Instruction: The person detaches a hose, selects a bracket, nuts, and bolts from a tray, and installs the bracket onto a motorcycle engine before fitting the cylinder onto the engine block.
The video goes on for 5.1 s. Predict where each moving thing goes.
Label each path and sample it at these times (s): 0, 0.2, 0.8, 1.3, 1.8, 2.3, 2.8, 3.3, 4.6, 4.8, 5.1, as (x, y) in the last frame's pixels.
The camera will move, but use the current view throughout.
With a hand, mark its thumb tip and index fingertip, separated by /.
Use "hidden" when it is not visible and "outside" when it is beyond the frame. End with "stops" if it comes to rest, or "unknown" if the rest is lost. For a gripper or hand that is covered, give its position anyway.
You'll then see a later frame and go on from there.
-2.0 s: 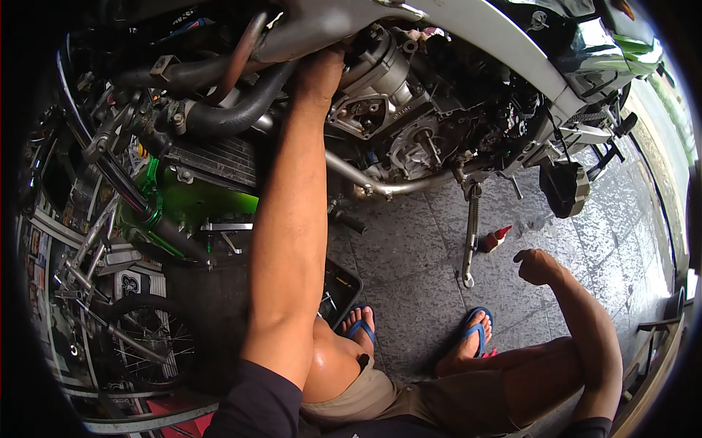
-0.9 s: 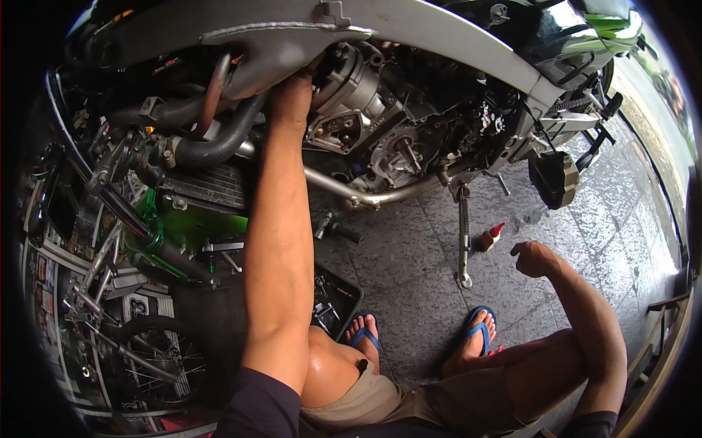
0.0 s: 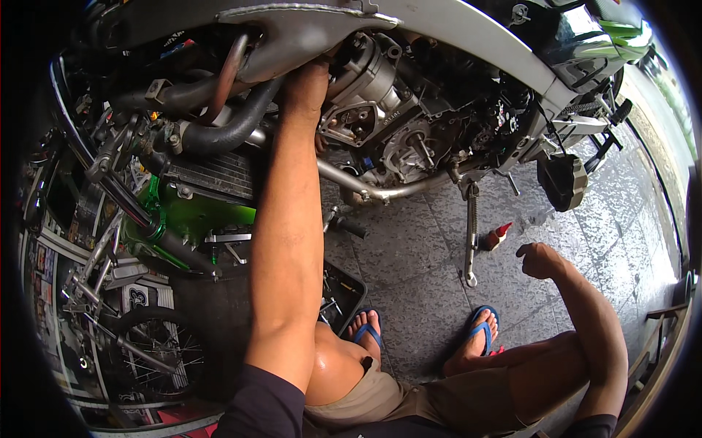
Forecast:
right hand: (529, 265)/(521, 255) (529, 264)/(520, 255) (530, 264)/(521, 255) (532, 266)/(520, 260) (510, 274)/(512, 271) (518, 268)/(522, 268) (518, 269)/(517, 266) (476, 271)/(469, 267) (494, 265)/(498, 261) (492, 266)/(504, 263) (500, 264)/(511, 262)

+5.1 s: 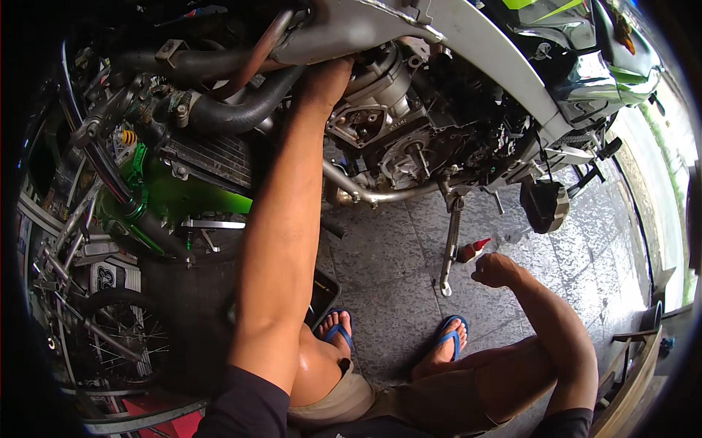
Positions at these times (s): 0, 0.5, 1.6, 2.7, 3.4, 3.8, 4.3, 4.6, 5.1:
left hand: (361, 41)/(348, 28) (356, 50)/(342, 30) (338, 50)/(321, 34) (363, 36)/(347, 22) (354, 26)/(338, 8) (357, 29)/(340, 10) (365, 32)/(345, 11) (370, 34)/(349, 11) (370, 38)/(348, 15)
right hand: (475, 276)/(484, 275) (472, 273)/(479, 273) (473, 263)/(474, 262) (487, 273)/(487, 274) (486, 274)/(483, 273) stops

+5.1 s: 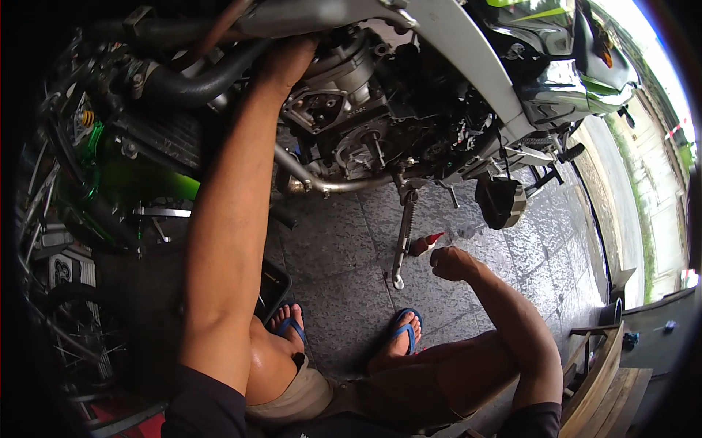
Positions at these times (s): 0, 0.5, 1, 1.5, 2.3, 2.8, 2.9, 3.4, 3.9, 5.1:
long T-handle socket wrench: hidden hidden hidden hidden hidden hidden hidden (355, 220) (349, 236) (365, 287)
pair of steel T-handle socket wrenches: hidden hidden hidden hidden hidden hidden hidden (352, 215) (347, 228) (319, 285)
left hand: (341, 22)/outside (316, 24)/(305, 9) (314, 24)/(300, 6) (318, 24)/(305, 3) (300, 33)/(287, 15) (308, 23)/(299, 8) (313, 27)/(309, 10) (320, 20)/(315, 9) (317, 21)/(313, 10) (329, 18)/(324, 5)
right hand: (437, 268)/(434, 265) (437, 266)/(432, 261) (432, 259)/(429, 258) (429, 257)/(428, 254) (426, 258)/(423, 257) (380, 262)/(382, 260) (350, 250)/(351, 240) (378, 219)/(360, 218) (361, 240)/(353, 242) (384, 315)/(373, 321)

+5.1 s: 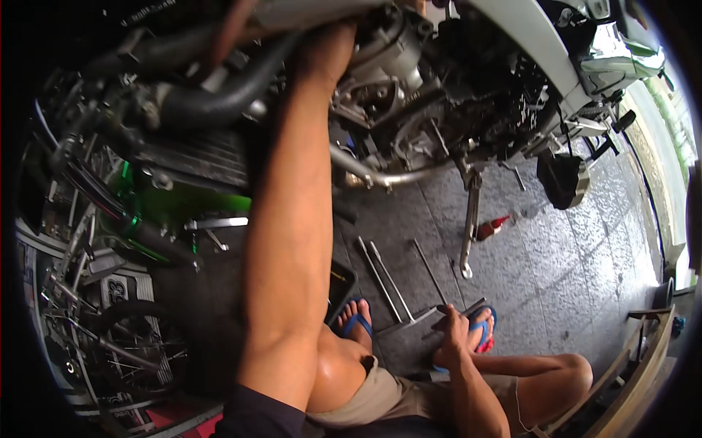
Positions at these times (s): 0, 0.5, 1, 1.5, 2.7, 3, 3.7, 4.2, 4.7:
long T-handle socket wrench: (431, 276) (514, 197) (523, 138) (529, 133) (539, 107) (553, 111) (569, 88) (549, 101) (550, 104)
left hand: outside outside outside outside (357, 0)/outside outside (359, 10)/outside (361, 3)/outside unknown
right hand: (451, 305)/(440, 311) (554, 317)/(537, 303) (554, 218)/(548, 206) (563, 212)/(570, 194) (570, 183)/(585, 157) (587, 181)/(585, 163) (675, 177)/(684, 145) (593, 163)/(582, 156) (625, 173)/(577, 154)

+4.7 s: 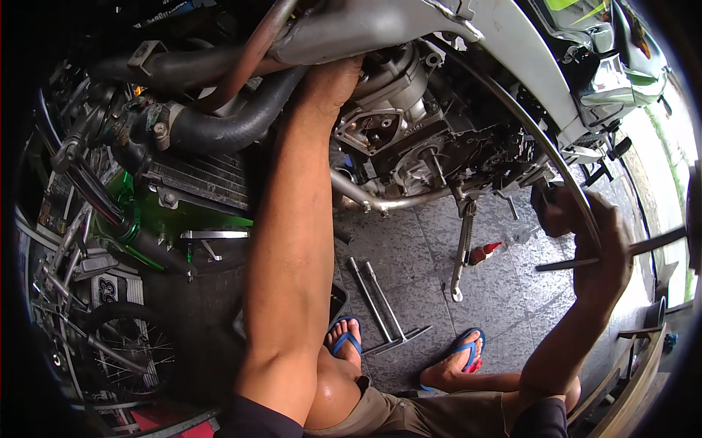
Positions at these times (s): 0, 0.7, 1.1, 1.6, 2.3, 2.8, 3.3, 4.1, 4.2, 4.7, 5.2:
long T-handle socket wrench: (547, 148) (555, 131) (566, 128) (553, 129) (556, 136) (561, 119) (581, 161) (571, 145) (576, 149) (581, 142) (576, 132)
right hand: (613, 215)/(569, 194) (645, 224)/(644, 198) (658, 256)/(673, 184) (675, 211)/(635, 132) (683, 205)/(612, 108) (649, 199)/(647, 166) (666, 159)/(594, 207) (626, 251)/(614, 265) (578, 299)/(570, 285) (615, 246)/(653, 217) (623, 246)/(648, 226)

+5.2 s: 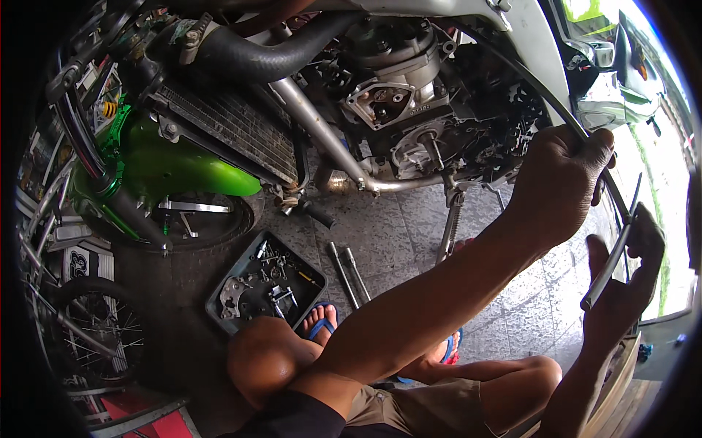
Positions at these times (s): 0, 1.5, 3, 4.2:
long T-handle socket wrench: (574, 124) (555, 191) hidden hidden
small dark metal bracket with bolts: (281, 299) (281, 299) (277, 297) (353, 266)
left hand: (607, 129)/(608, 168) (592, 196)/(596, 227) (281, 293)/(276, 307) (352, 278)/(348, 258)
right hand: (613, 229)/(636, 212) (664, 247)/(636, 238) (537, 297)/(538, 301) (373, 263)/(365, 250)

